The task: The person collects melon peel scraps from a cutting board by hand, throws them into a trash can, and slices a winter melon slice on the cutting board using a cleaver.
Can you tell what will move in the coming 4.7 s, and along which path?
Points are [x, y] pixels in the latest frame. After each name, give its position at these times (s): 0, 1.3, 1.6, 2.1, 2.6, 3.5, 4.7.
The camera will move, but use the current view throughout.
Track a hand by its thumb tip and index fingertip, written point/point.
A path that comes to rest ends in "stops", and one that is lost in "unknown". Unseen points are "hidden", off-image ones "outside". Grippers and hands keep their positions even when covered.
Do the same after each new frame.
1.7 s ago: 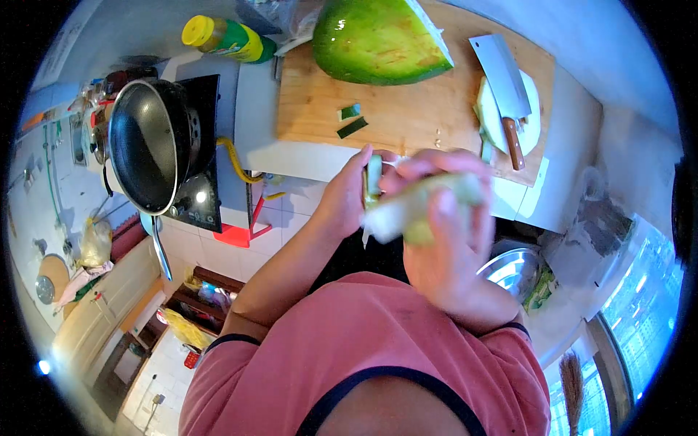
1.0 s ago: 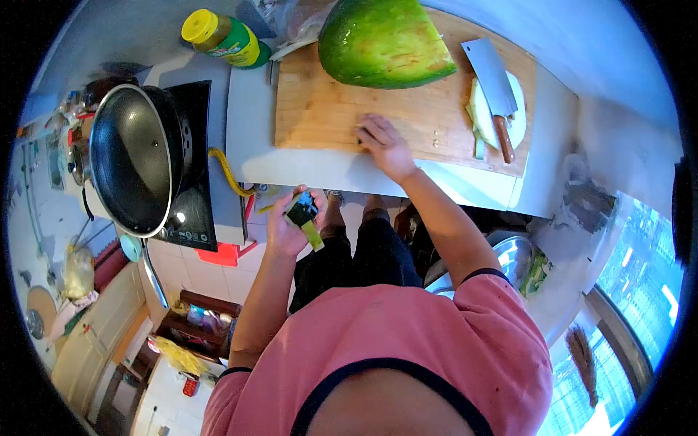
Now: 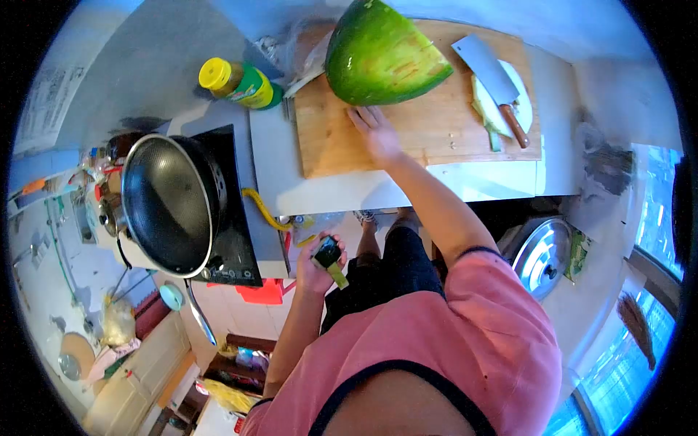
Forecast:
bunch of green melon peel scraps: [328, 257] [397, 190] [410, 191] [415, 184] [407, 181] [404, 187] [399, 189]
left hand: [315, 240]/[326, 234] [392, 171]/[403, 171] [405, 171]/[414, 171] [408, 166]/[418, 166] [404, 160]/[415, 165] [402, 157]/[415, 165] [400, 160]/[409, 162]
right hand: [368, 126]/[354, 106] [467, 142]/[469, 124] [476, 131]/[475, 118] [442, 156]/[439, 142] [426, 155]/[422, 146] [412, 159]/[411, 149] [411, 162]/[407, 153]

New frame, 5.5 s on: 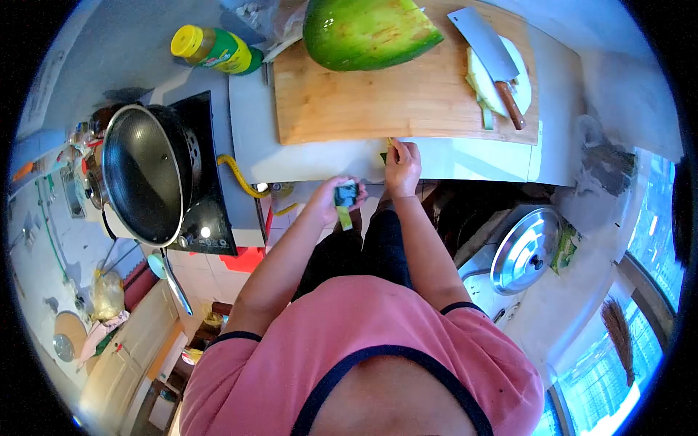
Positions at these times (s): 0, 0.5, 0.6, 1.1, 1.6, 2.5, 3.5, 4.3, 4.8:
bunch of green melon peel scraps: [345, 201] [352, 195] [353, 195] [346, 199] [312, 193] [368, 166] [373, 173] [373, 182] [372, 185]
cleaver with wooden handle: [492, 59] [492, 59] [492, 59] [492, 59] [492, 59] [492, 58] [468, 50] [424, 32] [424, 32]
dark green melon peel strip: [384, 158] [358, 164] hidden hidden hidden hidden hidden hidden hidden
left hand: [345, 177]/[356, 180] [346, 176]/[360, 179] [346, 176]/[361, 179] [341, 180]/[355, 181] [300, 177]/[308, 172] [353, 141]/[367, 139] [353, 151]/[368, 144] [353, 161]/[368, 154] [352, 166]/[365, 160]
right hand: [394, 150]/[396, 143] [366, 148]/[360, 139] [359, 156]/[351, 147] [351, 152]/[344, 141] [327, 147]/[317, 140] [510, 106]/[524, 94] [482, 98]/[492, 88] [438, 72]/[440, 70] [490, 26]/[489, 24]

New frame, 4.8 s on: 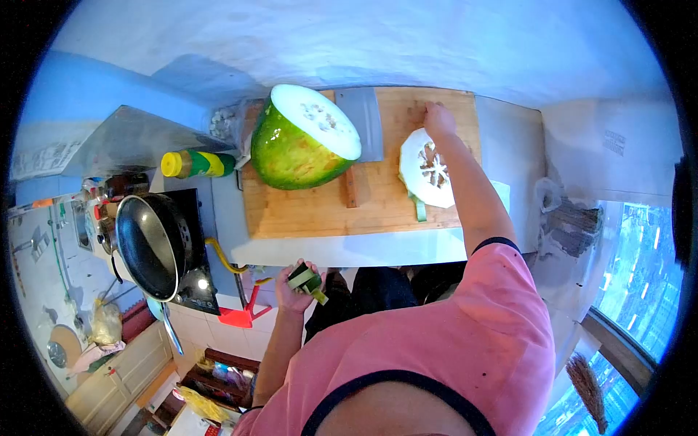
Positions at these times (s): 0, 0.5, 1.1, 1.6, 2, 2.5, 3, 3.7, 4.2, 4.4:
bunch of green melon peel scraps: [305, 280] [328, 259] [354, 257] [324, 266] [334, 252] [370, 229] [321, 273] [307, 291] [315, 288] [314, 289]
peeled round winter melon slice: [431, 168] [431, 168] [431, 168] [431, 168] [431, 168] [431, 168] [435, 163] [432, 124] stops
short pale green peel piece: hidden hidden hidden hidden hidden hidden hidden [407, 178] [382, 208] [384, 225]
left hand: [290, 266]/[300, 261] [315, 240]/[328, 238] [343, 237]/[356, 237] [309, 248]/[319, 247] [320, 234]/[331, 234] [364, 214]/[381, 214] [308, 256]/[320, 252] [292, 277]/[301, 273] [303, 272]/[313, 268] [301, 273]/[311, 269]
right hand: [428, 114]/[428, 111] [368, 166]/[370, 163] [438, 155]/[438, 151] [467, 91]/[473, 95] [475, 94]/[478, 96] [369, 250]/[365, 244] [458, 193]/[452, 193] [455, 158]/[457, 152] [388, 202]/[391, 195] [422, 194]/[422, 189]

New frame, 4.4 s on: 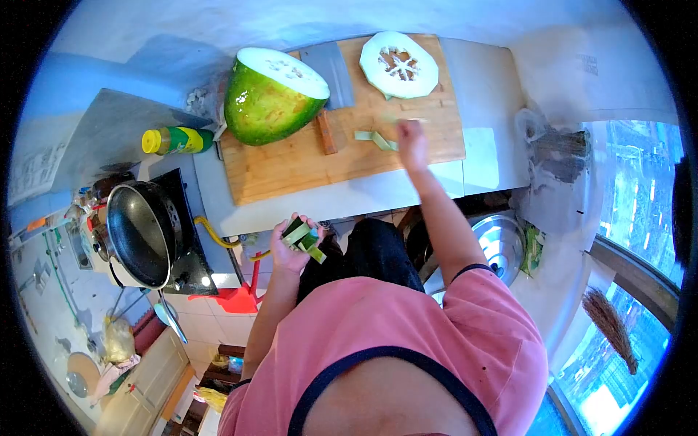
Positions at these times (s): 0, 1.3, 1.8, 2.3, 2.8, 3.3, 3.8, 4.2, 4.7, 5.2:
bunch of green melon peel scraps: [301, 237] [298, 237] [299, 239] [309, 222] [333, 173] [307, 190] [308, 219] [305, 226] [293, 234] [295, 232]
pale green peel strip: [380, 141] [351, 140] [351, 142] [356, 161] stops
pale green peel strip: [393, 146] [393, 146] [393, 146] [378, 167] [379, 173] stops
green-skinned peel piece: [399, 122] hidden hidden hidden hidden [432, 147] [417, 153] [435, 135] [435, 131] hidden
left hand: [286, 222]/[295, 216] [281, 223]/[290, 217] [284, 224]/[293, 218] [293, 206]/[304, 200] [325, 156]/[342, 152] [295, 175]/[309, 163] [295, 202]/[309, 193] [292, 210]/[304, 199] [277, 221]/[288, 208] [280, 218]/[291, 207]
right hand: [397, 130]/[396, 124] [364, 135]/[363, 134] [363, 137]/[359, 133] [375, 137]/[376, 135] [411, 150]/[411, 148] [434, 149]/[435, 150] [419, 153]/[423, 152] [435, 137]/[438, 133] [433, 134]/[433, 132] [412, 128]/[410, 128]

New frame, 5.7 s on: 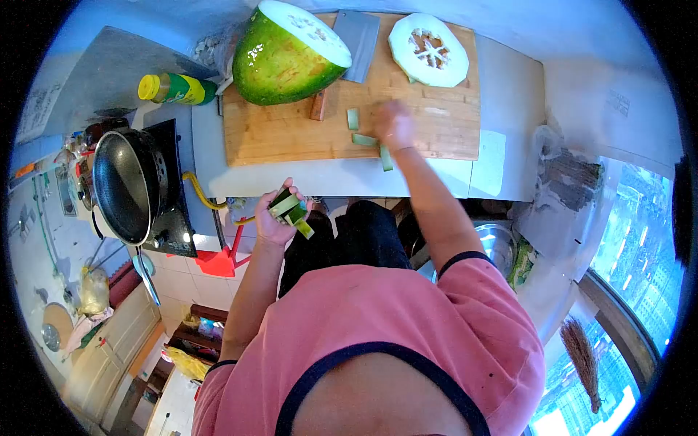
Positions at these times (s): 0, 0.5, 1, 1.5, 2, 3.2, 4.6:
bunch of green melon peel scraps: [289, 208] [288, 208] [291, 210] [282, 217] [288, 209] [264, 214] [288, 209]
short pale green peel piece: [353, 119] [353, 119] [353, 119] [334, 131] stops
pale green peel strip: [364, 140] [362, 139] [340, 141] [302, 142] stops
green-skinned peel piece: hidden hidden hidden hidden [351, 146] [436, 143] [403, 148]
left hand: [274, 191]/[288, 182] [273, 191]/[288, 180] [276, 191]/[291, 180] [268, 201]/[283, 190] [274, 192]/[290, 181] [249, 199]/[264, 186] [271, 196]/[285, 181]
right hand: [384, 112]/[381, 111] [380, 133]/[380, 131] [374, 143]/[375, 141] [344, 129]/[341, 124] [364, 152]/[356, 146] [435, 144]/[437, 142] [406, 143]/[408, 139]

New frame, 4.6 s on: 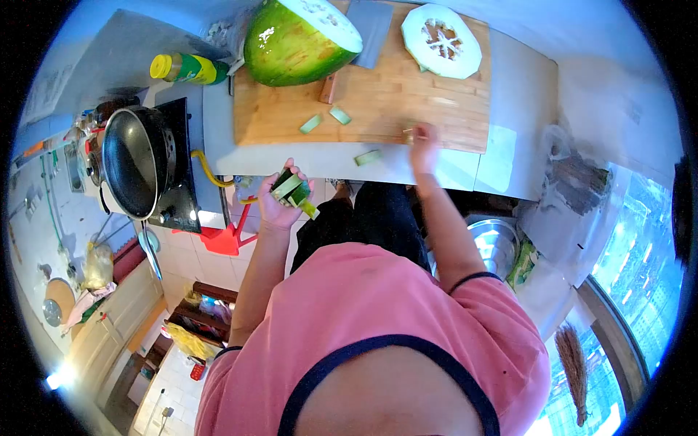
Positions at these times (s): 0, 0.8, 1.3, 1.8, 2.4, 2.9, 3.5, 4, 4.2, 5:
bunch of green melon peel scraps: [291, 189] [293, 190] [290, 188] [288, 187] [292, 184] [289, 194] [292, 195] [289, 196] [282, 199] [271, 199]
green-skinned peel piece: [410, 135] [441, 125] [467, 136] [459, 127] [430, 106] [405, 90] [375, 115] [360, 124] [381, 120] [204, 420]
left hand: [276, 175]/[289, 161] [277, 173]/[290, 160] [275, 173]/[288, 158] [270, 173]/[284, 157] [275, 169]/[288, 154] [272, 182]/[284, 166] [275, 182]/[287, 168] [274, 181]/[287, 168] [268, 185]/[282, 172] [257, 182]/[270, 168]
right hand: [414, 131]/[416, 127] [442, 126]/[449, 120] [468, 137]/[471, 138] [462, 129]/[463, 128] [438, 117]/[439, 116] [411, 94]/[410, 91] [374, 115]/[373, 112] [371, 125]/[369, 124] [387, 121]/[385, 119] [204, 411]/[205, 386]

